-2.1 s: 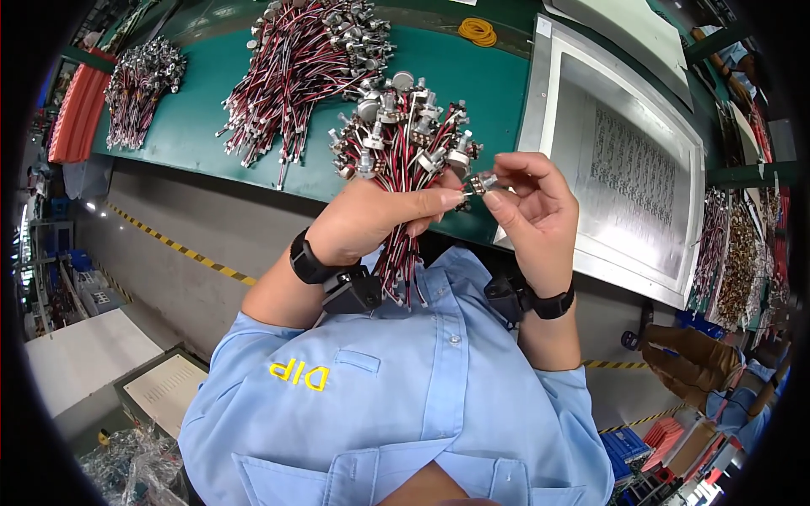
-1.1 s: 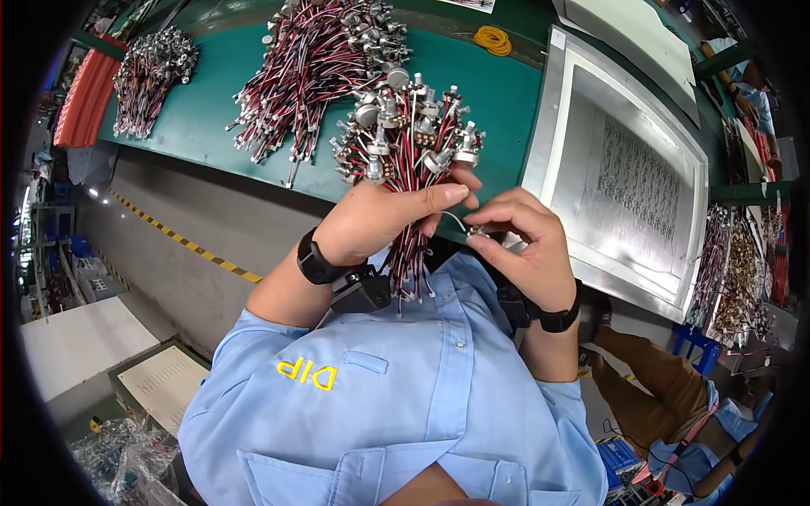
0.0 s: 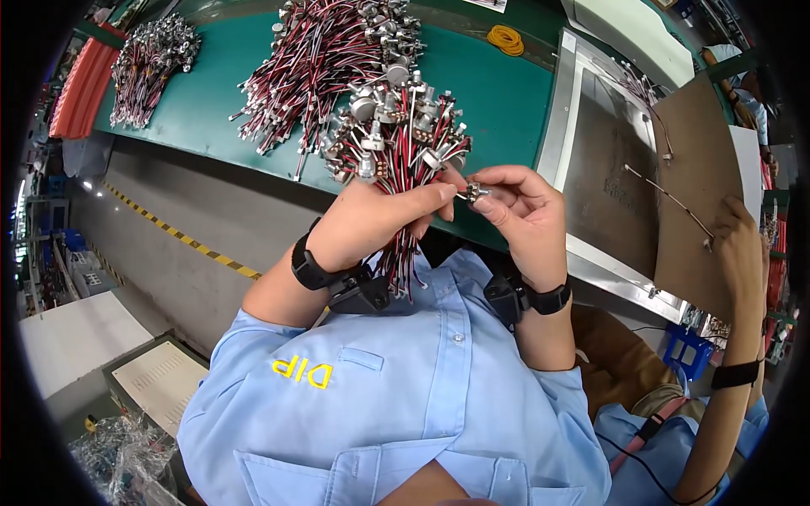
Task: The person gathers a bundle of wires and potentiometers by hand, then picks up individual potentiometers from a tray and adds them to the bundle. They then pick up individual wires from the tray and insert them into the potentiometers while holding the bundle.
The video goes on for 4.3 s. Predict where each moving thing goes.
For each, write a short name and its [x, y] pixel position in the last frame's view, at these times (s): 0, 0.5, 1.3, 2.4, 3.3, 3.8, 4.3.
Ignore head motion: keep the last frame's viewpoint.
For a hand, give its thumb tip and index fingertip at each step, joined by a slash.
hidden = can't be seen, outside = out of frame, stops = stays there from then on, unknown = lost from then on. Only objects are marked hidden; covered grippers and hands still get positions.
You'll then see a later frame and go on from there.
bundle of wired potentiometers: [397, 154] [407, 157] [417, 158] stops
left hand: [451, 191]/[455, 188] [457, 190]/[460, 194] [463, 184]/[460, 195] [464, 184]/[470, 187] [469, 197]/[466, 197] stops
right hand: [480, 204]/[483, 173] [487, 203]/[481, 184] [502, 189]/[486, 196] [492, 210]/[504, 168] [508, 206]/[528, 168] [495, 208]/[505, 176] [489, 209]/[496, 184]

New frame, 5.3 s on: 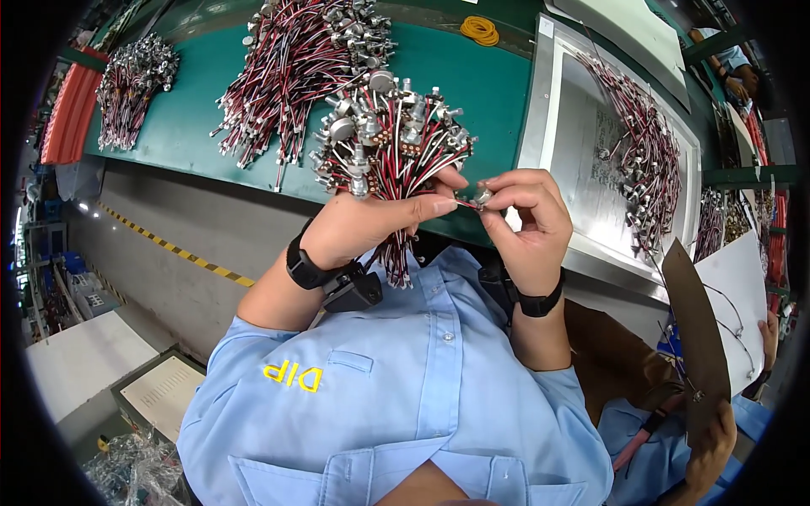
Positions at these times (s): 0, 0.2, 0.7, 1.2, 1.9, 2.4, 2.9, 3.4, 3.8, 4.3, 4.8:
bundle of wired potentiometers: [391, 158] [402, 162] [400, 160] [410, 162] [388, 155] [388, 163] [400, 161] [397, 155] [395, 153] [408, 162] [399, 158]
left hand: [446, 206]/[451, 189] [451, 219]/[453, 201] [451, 212]/[453, 197] [452, 214]/[459, 210] [441, 177]/[443, 182] [424, 186]/[424, 182] [433, 188]/[436, 187] [456, 184]/[456, 189] [454, 177]/[461, 185] [468, 206]/[471, 206] [466, 196]/[462, 198]
right hand: [485, 210]/[491, 203] [480, 214]/[488, 211] [480, 213]/[488, 208] [494, 210]/[501, 177] [478, 210]/[493, 179] [471, 208]/[479, 180] [473, 209]/[482, 182] [487, 209]/[500, 183] [490, 228]/[500, 209] [487, 186]/[496, 167] [500, 197]/[506, 175]

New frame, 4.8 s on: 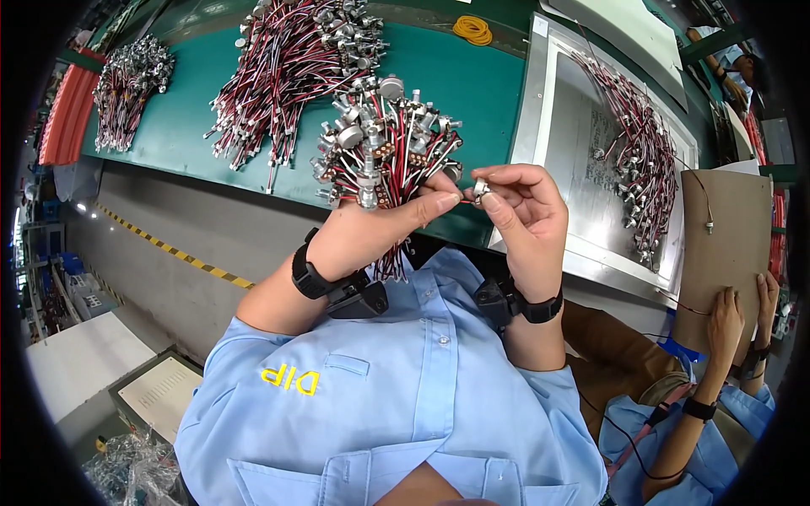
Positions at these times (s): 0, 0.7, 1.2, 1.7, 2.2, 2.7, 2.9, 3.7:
bundle of wired potentiometers: [386, 159] [402, 167] [391, 160] [389, 160] [384, 158] [400, 167] [396, 166] [380, 157]
left hand: [453, 198]/[450, 199] [449, 212]/[458, 219] [447, 193]/[450, 193] [444, 193]/[448, 192] [443, 190]/[449, 189] [450, 213]/[456, 231] [443, 209]/[449, 225] [437, 191]/[439, 187]
right hand: [488, 198]/[495, 175] [483, 208]/[484, 187] [474, 221]/[486, 191] [466, 223]/[473, 192] [467, 223]/[482, 195] [493, 201]/[508, 159] [486, 203]/[504, 160] [495, 209]/[511, 188]

